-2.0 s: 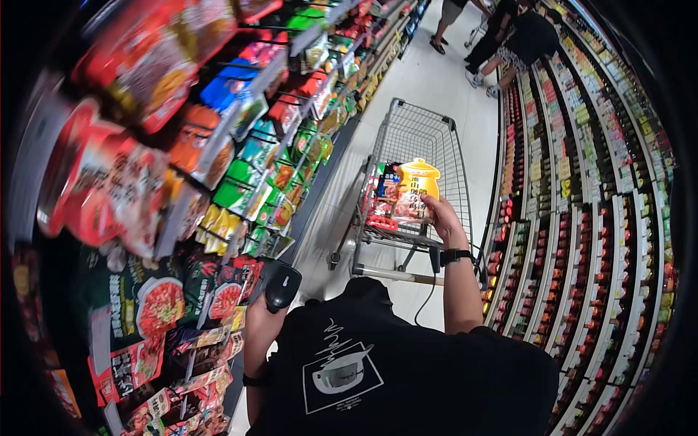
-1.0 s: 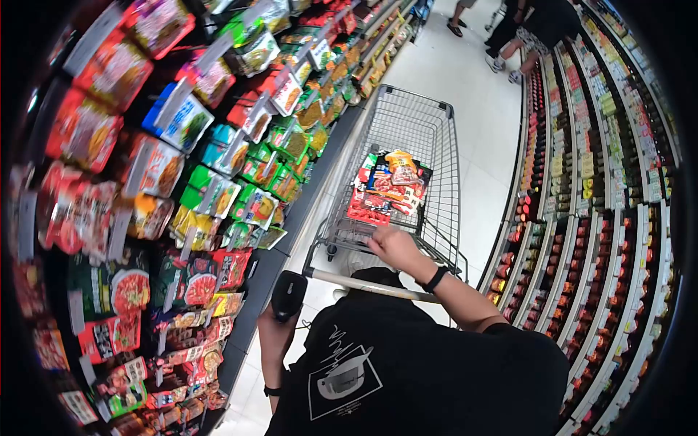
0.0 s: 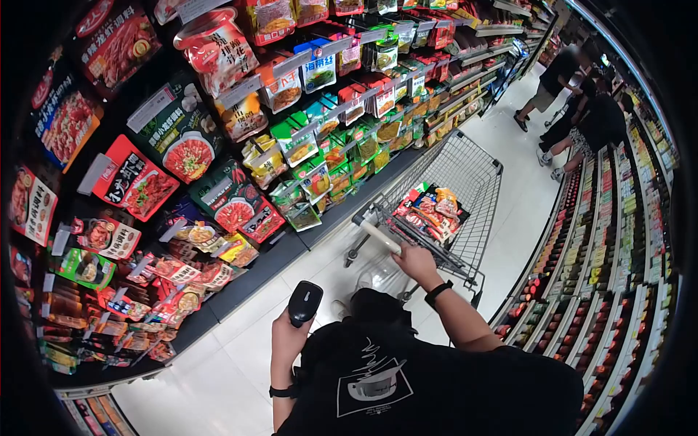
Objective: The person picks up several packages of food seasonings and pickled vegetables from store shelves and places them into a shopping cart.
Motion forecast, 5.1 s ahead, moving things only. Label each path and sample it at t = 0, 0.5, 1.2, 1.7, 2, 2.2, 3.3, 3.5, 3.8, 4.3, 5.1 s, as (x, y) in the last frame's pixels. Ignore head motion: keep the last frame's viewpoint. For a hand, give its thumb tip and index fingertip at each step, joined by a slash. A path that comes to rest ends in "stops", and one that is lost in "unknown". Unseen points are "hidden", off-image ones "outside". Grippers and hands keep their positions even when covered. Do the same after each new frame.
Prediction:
wire shopping cart: (441, 209) (446, 204) (457, 195) (467, 181) (480, 171) (486, 167) (500, 150) (500, 145) (502, 141) (506, 134) (513, 122)
black handheld barcode scanner: (304, 303) (307, 306) (313, 296) (337, 270) (369, 221) (397, 204) (441, 152) (442, 131) (438, 121) (453, 114) (473, 104)
left hand: (313, 315)/(304, 307) (315, 319)/(307, 312) (322, 309)/(312, 304) (344, 282)/(335, 278) (376, 234)/(370, 222) (402, 220)/(397, 205) (441, 160)/(437, 154) (443, 139)/(439, 133) (438, 126)/(435, 122) (452, 119)/(449, 114) (479, 110)/(471, 105)
right hand: (393, 256)/(403, 252) (403, 240)/(414, 237) (426, 220)/(429, 224) (447, 200)/(451, 204) (462, 191)/(465, 194) (471, 186)/(474, 189) (488, 169)/(491, 171) (489, 166)/(492, 168) (492, 161)/(495, 163) (497, 154)/(500, 156) (488, 116)/(488, 120)

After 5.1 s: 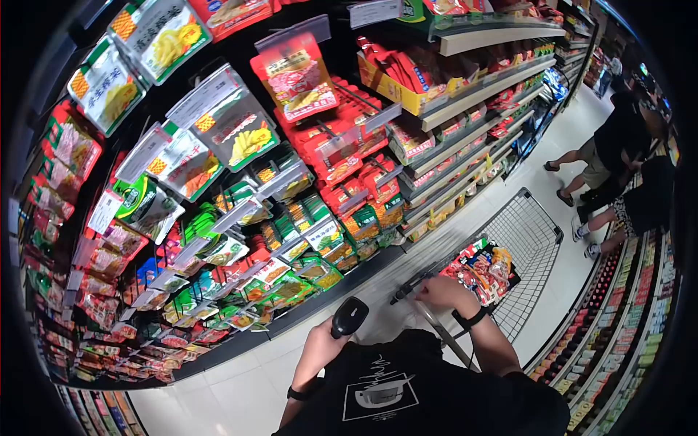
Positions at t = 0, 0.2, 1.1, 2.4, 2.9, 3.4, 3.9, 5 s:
black handheld barcode scanner: (349, 317) (334, 324) (324, 351) (325, 344) (321, 336) (323, 331) (322, 332) (322, 350)
left hand: (350, 333)/(345, 318) (336, 339)/(331, 325) (330, 365)/(323, 353) (328, 358)/(323, 346) (325, 349)/(319, 336) (327, 344)/(322, 330) (324, 346)/(320, 332) (324, 365)/(320, 350)
right hand: (414, 300)/(424, 295) (399, 286)/(412, 282) (370, 253)/(374, 248) (392, 287)/(391, 286) (387, 279)/(385, 277) (384, 275)/(382, 275) (376, 272)/(375, 271) (362, 295)/(360, 294)

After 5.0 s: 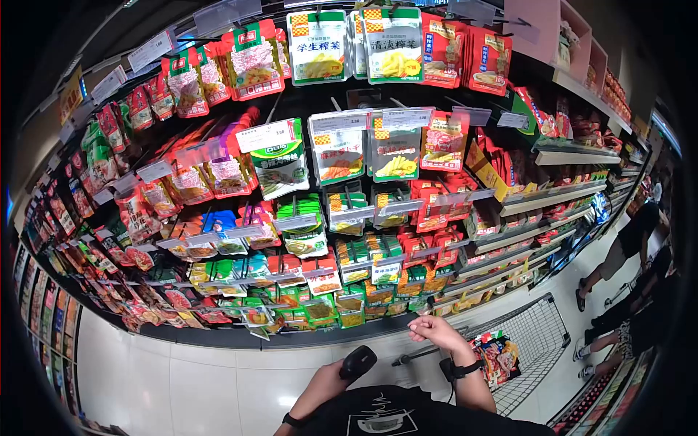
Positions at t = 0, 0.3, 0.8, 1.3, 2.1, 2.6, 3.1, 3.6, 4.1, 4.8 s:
wire shopping cart: (509, 351) (509, 351) (509, 351) (509, 351) (509, 351) (509, 351) (509, 351) (509, 351) (501, 362) (499, 365)
black handheld barcode scanner: (358, 363) (359, 364) (362, 364) (347, 364) (291, 371) (281, 357) (271, 351) (285, 345) (309, 347) (359, 358)
red pickled mustard pouch with green logo: (253, 61) (253, 61) (253, 61) (253, 61) (247, 64) (244, 64) (231, 69) (222, 79) hidden hidden
left hand: (354, 376)/(356, 363) (356, 377)/(357, 365) (358, 377)/(359, 366) (347, 380)/(345, 361) (295, 385)/(289, 373) (282, 372)/(278, 360) (270, 365)/(268, 354) (281, 358)/(281, 349) (303, 359)/(308, 347) (346, 368)/(356, 358)
right hand: (413, 327)/(409, 327) (417, 328)/(413, 328) (451, 250)/(455, 264) (370, 80)/(362, 83) (261, 73)/(275, 75) (269, 72)/(281, 73) (261, 79)/(271, 83) (317, 131)/(319, 121) (443, 399)/(467, 385) (442, 402)/(447, 409)

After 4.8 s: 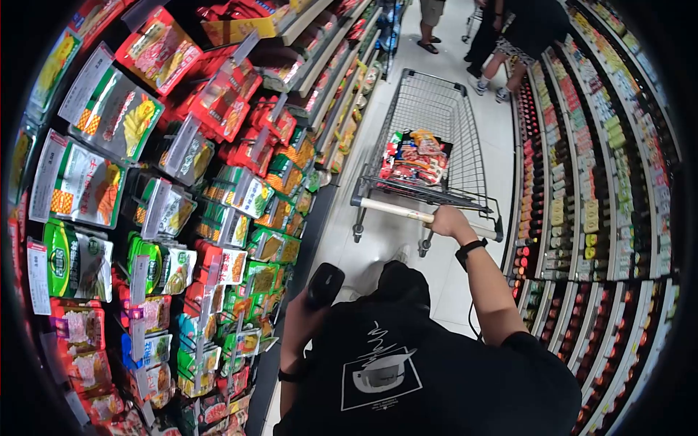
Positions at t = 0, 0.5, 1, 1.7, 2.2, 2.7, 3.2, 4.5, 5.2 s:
wire shopping cart: (428, 150) (424, 137) (432, 113) (442, 92) (427, 83) stops
black handheld barcode scanner: (324, 286) (337, 256) (385, 218) (420, 181) (376, 153) (330, 165) (349, 186) (415, 274) (420, 266)
left hand: (328, 305)/(323, 288) (341, 275)/(333, 262) (391, 235)/(381, 224) (425, 196)/(415, 189) (384, 168)/(371, 160) (341, 174)/(328, 170) (366, 188)/(353, 188) (427, 265)/(423, 275) (430, 254)/(429, 264)
right hand: (426, 226)/(437, 225) (428, 199)/(439, 200) (445, 155)/(451, 155) (457, 123)/(460, 121) (457, 156)/(448, 152) (383, 159)/(383, 161) (320, 171)/(316, 170) (294, 174)/(296, 171) (292, 178)/(299, 175)

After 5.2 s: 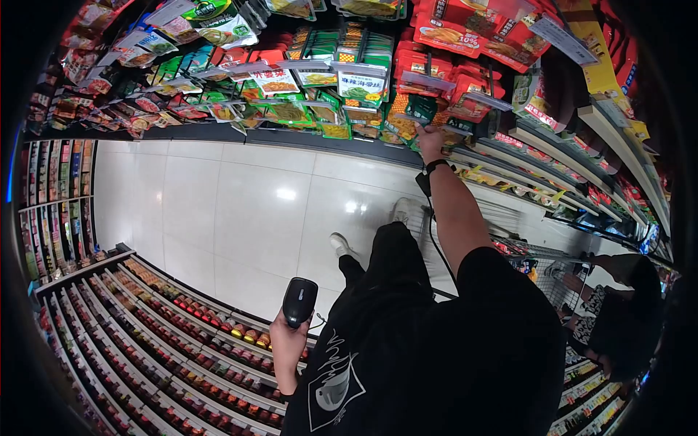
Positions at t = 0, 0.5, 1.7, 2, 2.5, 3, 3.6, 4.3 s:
black handheld barcode scanner: (299, 302) (305, 299) (300, 290) (293, 292) (277, 291) (307, 270) (337, 237) (323, 248)
green and orange pickled vegetable packet: (407, 117) (409, 121) (401, 148) (400, 181) (404, 204) (423, 202) (422, 158) (411, 140)
left hand: (311, 313)/(302, 310) (313, 314)/(306, 307) (311, 303)/(301, 297) (304, 305)/(295, 299) (284, 307)/(278, 296) (306, 290)/(304, 275) (337, 257)/(334, 244) (329, 267)/(323, 258)
right hand: (414, 123)/(420, 131) (418, 124)/(423, 131) (412, 139)/(410, 143) (408, 175)/(404, 178) (413, 197)/(413, 198) (427, 198)/(427, 198) (423, 154)/(428, 156) (416, 133)/(417, 138)

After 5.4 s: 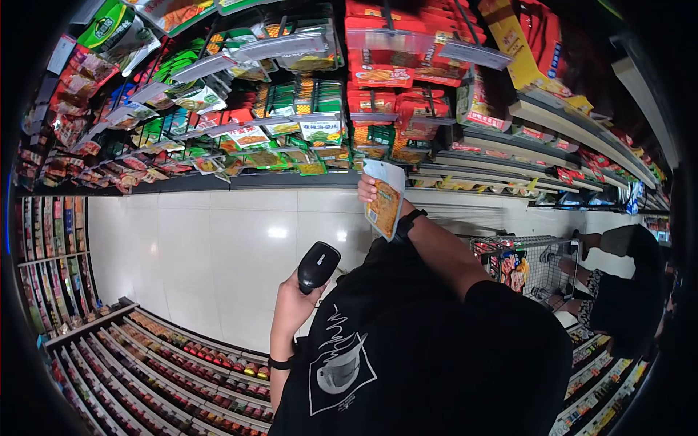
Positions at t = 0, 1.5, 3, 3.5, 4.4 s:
black handheld barcode scanner: (317, 267) (304, 273) (308, 276) (311, 272) (313, 269)
green and orange pickled vegetable packet: (383, 198) (378, 158) (373, 159) (372, 158) (370, 149)
left hand: (326, 282)/(317, 273) (319, 283)/(312, 286) (320, 286)/(311, 287) (324, 282)/(315, 282) (326, 280)/(316, 280)
right hand: (371, 176)/(374, 185) (387, 150)/(387, 149) (384, 152)/(383, 150) (384, 151)/(384, 150) (389, 163)/(389, 166)

